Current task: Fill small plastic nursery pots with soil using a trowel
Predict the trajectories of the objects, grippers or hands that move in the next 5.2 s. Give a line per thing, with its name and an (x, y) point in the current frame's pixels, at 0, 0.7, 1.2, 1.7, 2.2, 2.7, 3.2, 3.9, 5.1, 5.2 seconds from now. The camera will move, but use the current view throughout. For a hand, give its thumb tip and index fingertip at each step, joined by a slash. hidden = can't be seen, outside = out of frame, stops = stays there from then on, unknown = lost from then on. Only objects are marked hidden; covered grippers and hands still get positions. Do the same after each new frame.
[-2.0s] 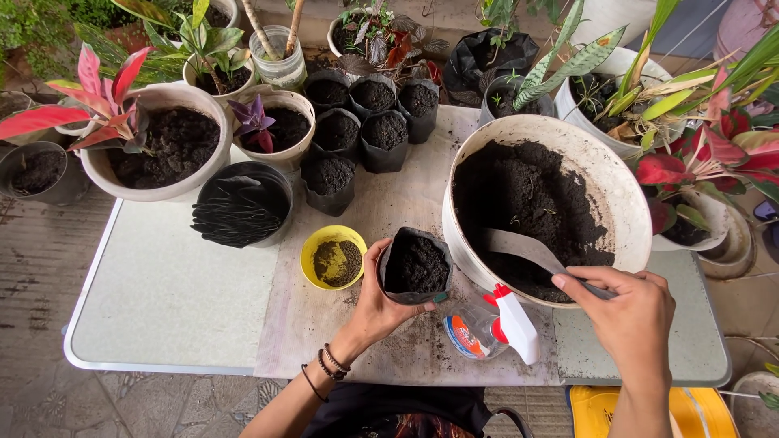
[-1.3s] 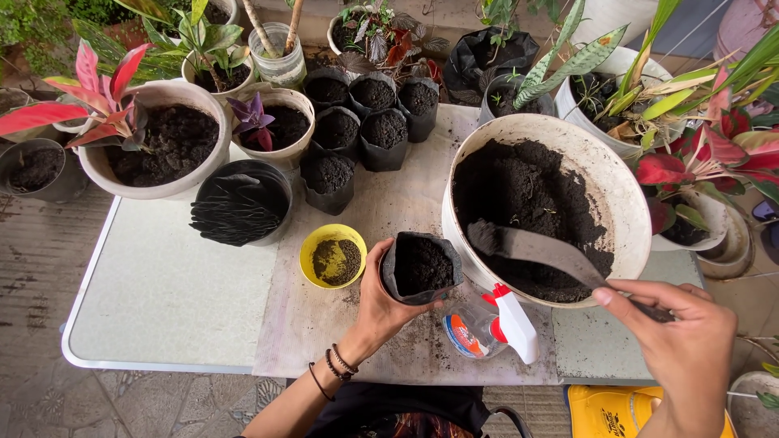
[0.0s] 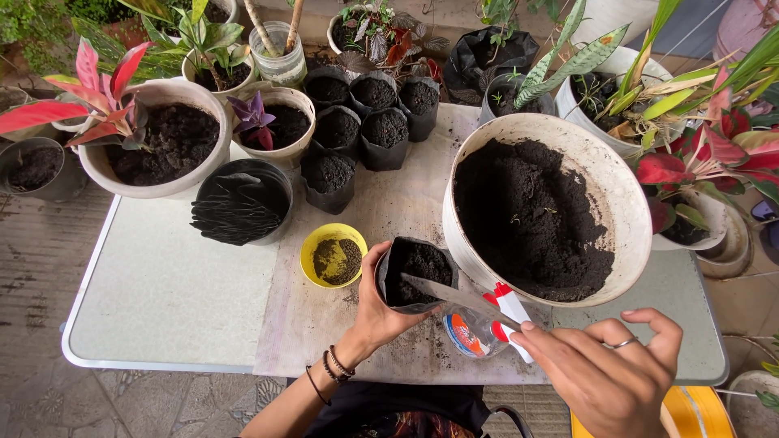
metal trowel: (475, 304) (475, 295) (483, 298) (485, 303) (474, 310) (468, 300) (483, 284) (570, 241) (569, 247) (568, 250)
right hand: (513, 323)/(525, 330) (523, 310)/(526, 321) (547, 310)/(543, 328) (558, 329)/(551, 334) (532, 325)/(541, 341) (521, 316)/(530, 324) (543, 304)/(544, 320) (598, 272)/(618, 273) (602, 274)/(617, 263) (603, 278)/(619, 269)

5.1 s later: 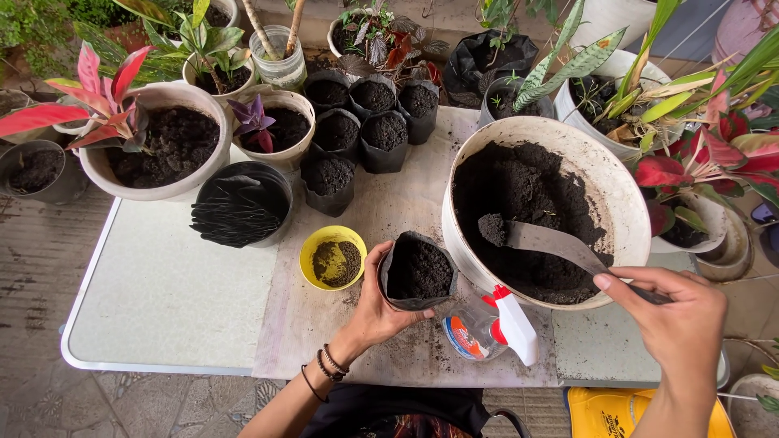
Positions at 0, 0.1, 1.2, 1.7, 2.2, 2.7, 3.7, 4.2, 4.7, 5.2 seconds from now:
metal trowel: (567, 249) (566, 252) (467, 303) (469, 309) (480, 287) (465, 291) (463, 309) (464, 313) (477, 285) (568, 239)
right hand: (600, 276)/(615, 266) (601, 280)/(617, 271) (522, 322)/(522, 329) (521, 323)/(525, 330) (539, 305)/(539, 317) (510, 310)/(515, 318) (528, 322)/(521, 335) (521, 322)/(517, 330) (524, 302)/(527, 319) (598, 270)/(617, 272)

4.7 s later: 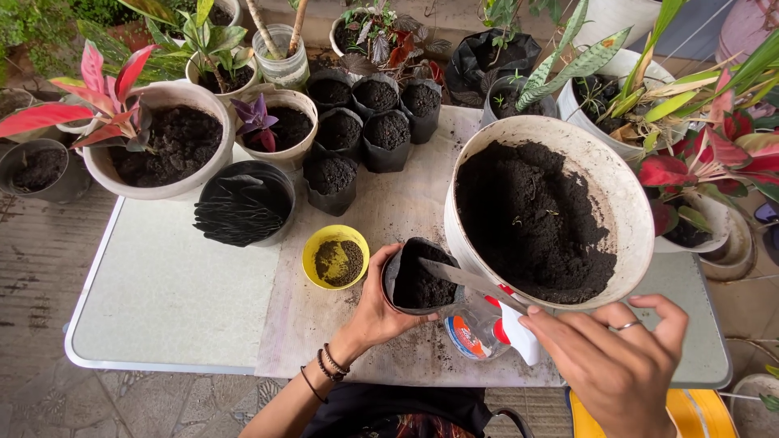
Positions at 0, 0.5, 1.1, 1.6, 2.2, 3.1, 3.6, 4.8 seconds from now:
metal trowel: (480, 285) (571, 239) (539, 253) (558, 248) (544, 274) (483, 299) (492, 279) (563, 261)
left hand: (435, 321)/(399, 246) (433, 313)/(394, 241) (421, 337)/(392, 245) (426, 332)/(393, 245) (429, 334)/(395, 245) (425, 339)/(392, 247) (427, 337)/(401, 248) (421, 321)/(390, 253)
right hand: (527, 302)/(530, 319) (601, 270)/(620, 273) (550, 273)/(559, 269) (585, 270)/(595, 263) (578, 311)/(595, 295) (542, 321)/(554, 335) (544, 303)/(557, 309) (424, 379)/(422, 354)

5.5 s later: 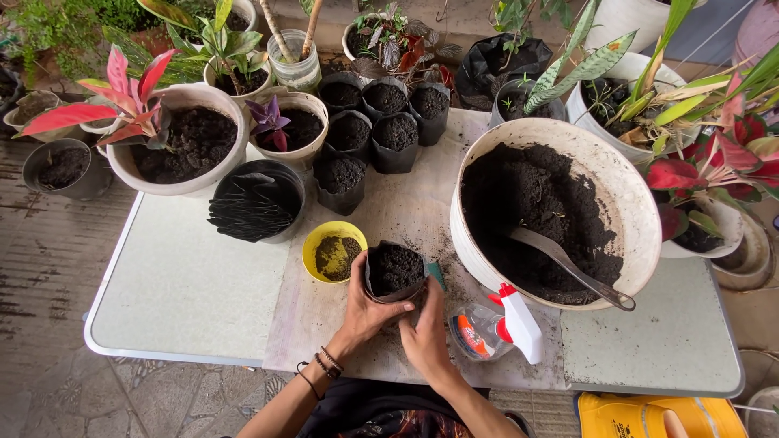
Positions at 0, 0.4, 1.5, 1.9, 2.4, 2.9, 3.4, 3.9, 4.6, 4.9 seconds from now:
black plastic nursery bag: (394, 271) (392, 274) (394, 276) (395, 273) (403, 255) (406, 268) (397, 314) (396, 298) stops
left hand: (409, 309)/(373, 250) (406, 309)/(367, 252) (366, 266)/(356, 283) (367, 263)/(359, 273) (374, 249)/(372, 253) (372, 257)/(363, 267) (369, 301)/(364, 306) (371, 283)/(367, 292) (404, 336)/(384, 274) (408, 331)/(388, 270)
right hand: (406, 316)/(427, 273) (415, 310)/(427, 272) (425, 276)/(427, 292) (427, 273)/(425, 282) (439, 251)/(435, 262) (449, 267)/(449, 288) (432, 303)/(432, 320) (429, 292)/(432, 306) (432, 317)/(422, 283) (434, 310)/(425, 277)

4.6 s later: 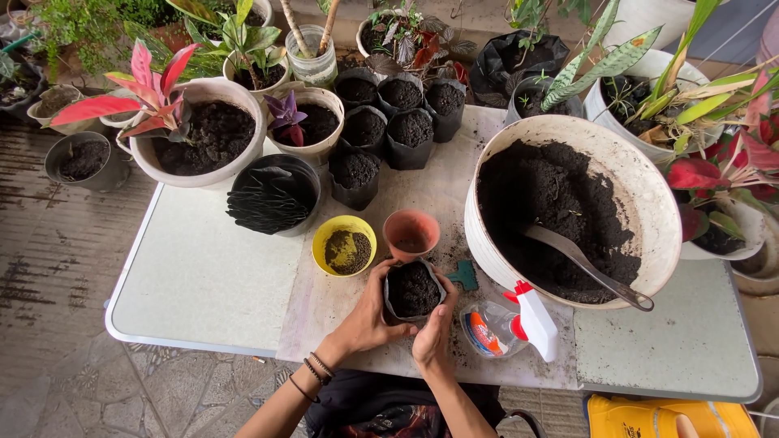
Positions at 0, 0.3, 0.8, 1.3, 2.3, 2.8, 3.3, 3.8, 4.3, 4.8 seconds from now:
right hand: (444, 311)/(434, 278) (447, 304)/(437, 272) (445, 307)/(433, 277) (441, 312)/(433, 281) (442, 323)/(434, 279) (441, 315)/(434, 277) (436, 323)/(435, 287) (436, 326)/(443, 290) (452, 321)/(451, 282) (450, 318)/(450, 280)

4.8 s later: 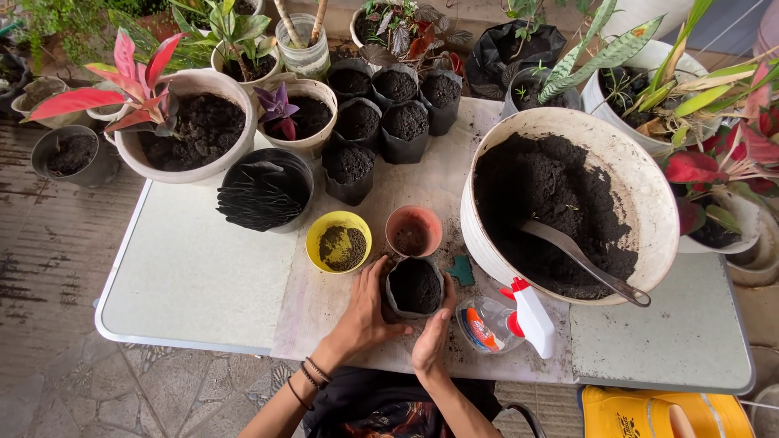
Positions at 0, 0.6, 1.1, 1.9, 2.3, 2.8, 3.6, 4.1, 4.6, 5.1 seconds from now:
metal trowel: (582, 257) (582, 257) (582, 257) (582, 257) (582, 257) (582, 257) (593, 205) (548, 231) (566, 240) (593, 237)
black plastic nursery bag: (413, 287) (414, 294) (422, 296) (409, 279) (412, 286) (401, 262) (418, 266) (423, 268) (430, 263) (440, 259)
left hand: (413, 331)/(384, 258) (422, 329)/(397, 266) (419, 335)/(401, 262) (428, 318)/(395, 251) (431, 319)/(392, 251) (420, 304)/(379, 241) (433, 310)/(399, 244) (436, 312)/(405, 243) (441, 308)/(410, 239) (451, 305)/(419, 232)
right hand: (447, 315)/(447, 276) (459, 315)/(446, 275) (468, 308)/(445, 277) (439, 298)/(450, 260) (466, 309)/(455, 264) (548, 335)/(541, 302) (616, 242)/(626, 234) (563, 252)/(568, 250) (585, 255)/(591, 265) (624, 264)/(631, 264)

